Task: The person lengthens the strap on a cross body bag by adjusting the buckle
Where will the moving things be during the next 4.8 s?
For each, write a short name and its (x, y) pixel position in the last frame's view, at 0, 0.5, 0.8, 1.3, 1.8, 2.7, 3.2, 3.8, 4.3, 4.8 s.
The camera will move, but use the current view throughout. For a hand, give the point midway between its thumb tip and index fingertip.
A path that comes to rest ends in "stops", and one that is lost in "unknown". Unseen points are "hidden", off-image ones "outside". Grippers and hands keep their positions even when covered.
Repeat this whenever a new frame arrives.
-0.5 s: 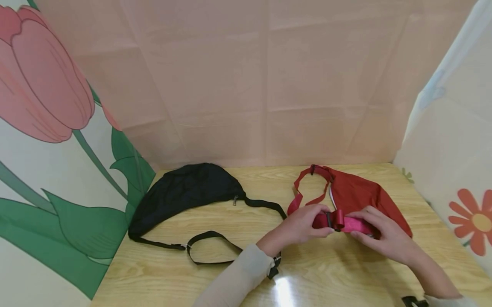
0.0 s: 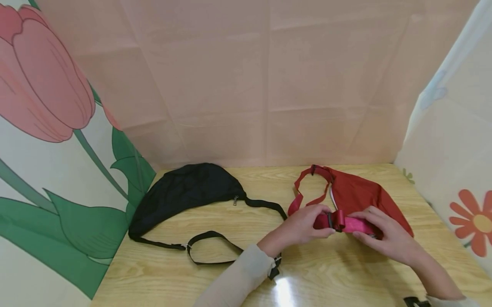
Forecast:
red cross body bag: (369, 199) (369, 198) (369, 198) (369, 198) (369, 198) (370, 198) (371, 198) (372, 200) (375, 203) (380, 205)
right hand: (361, 227) (362, 227) (362, 227) (364, 228) (364, 228) (372, 227) (376, 227) (377, 230) (380, 241) (381, 244)

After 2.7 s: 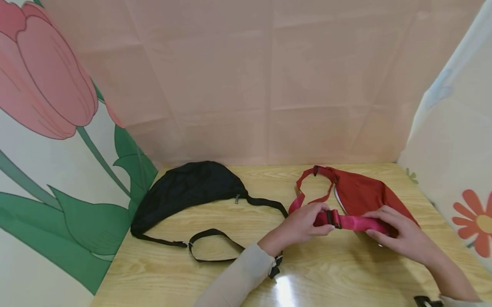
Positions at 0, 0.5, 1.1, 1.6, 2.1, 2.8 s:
red cross body bag: (373, 197) (373, 197) (375, 199) (378, 202) (383, 204) (381, 209)
left hand: (341, 221) (341, 222) (344, 230) (345, 246) (344, 249) (316, 209)
right hand: (375, 226) (378, 226) (379, 230) (383, 240) (383, 243) (368, 189)

